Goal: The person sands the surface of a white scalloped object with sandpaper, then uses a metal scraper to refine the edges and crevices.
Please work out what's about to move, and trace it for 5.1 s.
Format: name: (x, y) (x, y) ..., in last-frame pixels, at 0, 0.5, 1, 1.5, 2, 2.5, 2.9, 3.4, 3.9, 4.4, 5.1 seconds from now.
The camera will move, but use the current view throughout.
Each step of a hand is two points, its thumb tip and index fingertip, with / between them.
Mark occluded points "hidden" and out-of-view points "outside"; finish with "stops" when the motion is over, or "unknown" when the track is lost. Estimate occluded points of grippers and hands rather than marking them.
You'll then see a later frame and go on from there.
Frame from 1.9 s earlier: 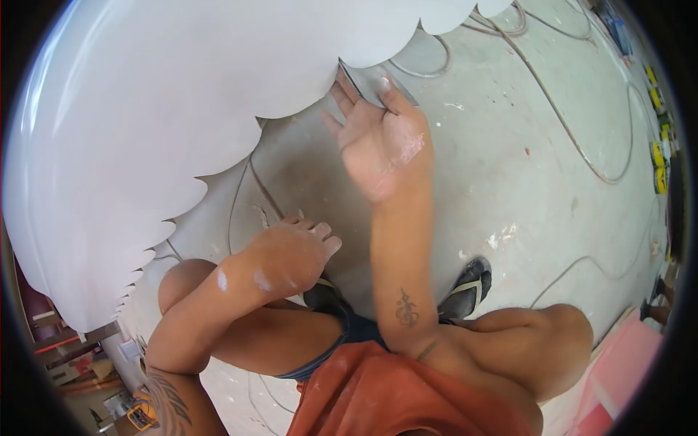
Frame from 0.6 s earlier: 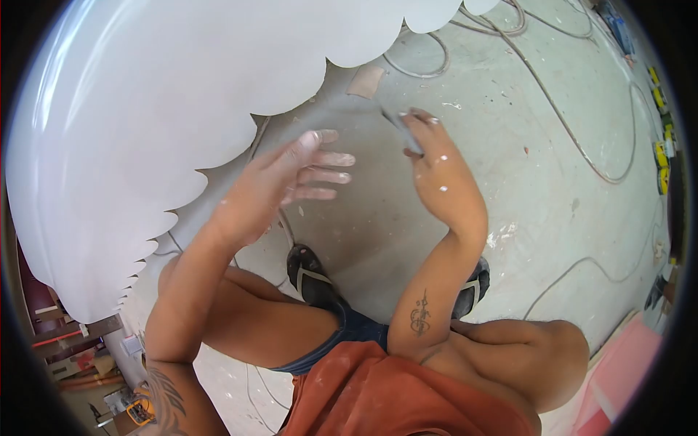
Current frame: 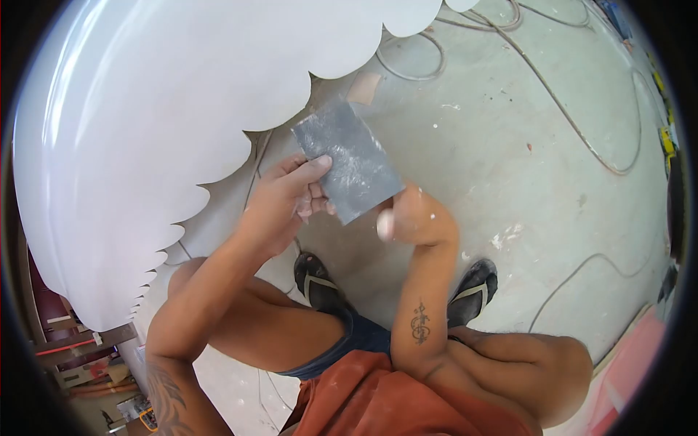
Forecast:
dark grey sandpaper sheet: (348, 161) (404, 121) (362, 125) (353, 94) (344, 90) (340, 87) (357, 98) (357, 93) (356, 101) (347, 95) (353, 96)
left hand: (323, 155)/(334, 155) (337, 234)/(329, 225) (329, 242)/(328, 226) (324, 244)/(325, 230) (320, 249)/(324, 235) (317, 248)/(321, 234) (313, 250)/(320, 235) (315, 249)/(321, 233) (313, 246)/(319, 231) (306, 244)/(313, 226) (296, 252)/(306, 231)
right hand: (355, 213)/(349, 171) (409, 131)/(389, 120) (368, 132)/(353, 118) (359, 91)/(340, 65) (375, 85)/(349, 63) (357, 100)/(344, 68) (362, 95)/(353, 59) (370, 89)/(361, 61) (369, 97)/(350, 67) (353, 90)/(339, 62) (357, 90)/(340, 70)

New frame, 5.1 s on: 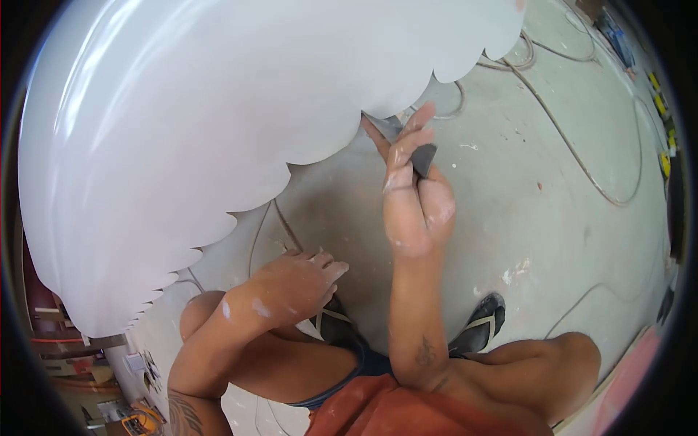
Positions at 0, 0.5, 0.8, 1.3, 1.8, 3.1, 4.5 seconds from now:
dark grey sandpaper sheet: (404, 142) (411, 142) (412, 142) (430, 127) (395, 162) (365, 144) (331, 167)
left hand: (329, 290)/(339, 269) (326, 292)/(336, 270) (327, 294)/(337, 272) (337, 291)/(350, 269) (342, 290)/(353, 270) (332, 292)/(347, 279) (335, 300)/(344, 287)
right hand: (413, 138)/(389, 112) (418, 132)/(390, 107) (430, 135)/(417, 108) (437, 131)/(422, 113) (402, 172)/(396, 157) (364, 153)/(365, 128) (333, 161)/(335, 154)

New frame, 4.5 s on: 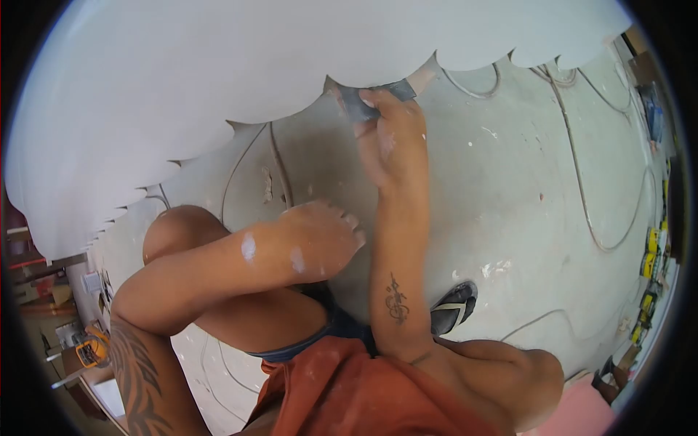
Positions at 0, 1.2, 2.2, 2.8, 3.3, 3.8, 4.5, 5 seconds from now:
dark grey sandpaper sheet: (373, 99) (404, 96) (464, 114) stops
left hand: (328, 252)/(340, 240) (324, 250)/(337, 238) (413, 118)/(411, 91) (412, 124)/(420, 93) (406, 132)/(415, 95) (406, 134)/(408, 87) (410, 139)/(408, 86) (418, 142)/(410, 92)
right hand: (380, 93)/(380, 87) (387, 102)/(392, 80) (455, 139)/(460, 120) (460, 139)/(462, 117) stops

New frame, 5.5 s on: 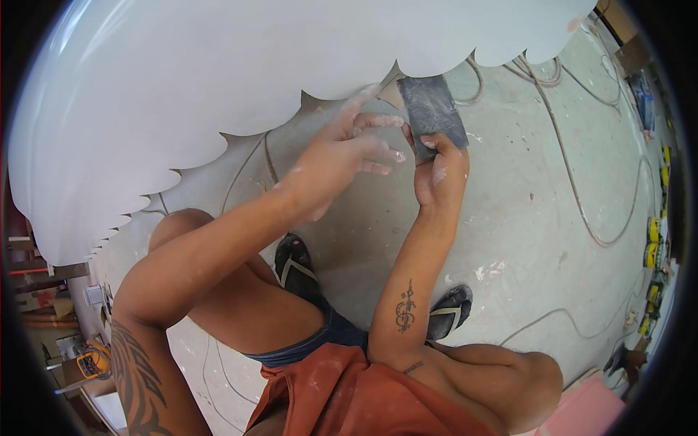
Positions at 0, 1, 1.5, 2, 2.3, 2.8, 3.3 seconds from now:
dark grey sandpaper sheet: (432, 116) (439, 114) (418, 112) (377, 91) (368, 101) stops
left hand: (382, 143)/(374, 96) (383, 147)/(371, 98) (356, 201)/(359, 199) (299, 242)/(298, 246) (308, 243)/(308, 245) (300, 248)/(295, 248) (304, 253)/(297, 252)
right hand: (427, 136)/(431, 115) (434, 139)/(439, 116) (407, 134)/(409, 120) (371, 73)/(363, 81) (369, 78)/(351, 81) (398, 86)/(373, 71) (356, 105)/(361, 86)

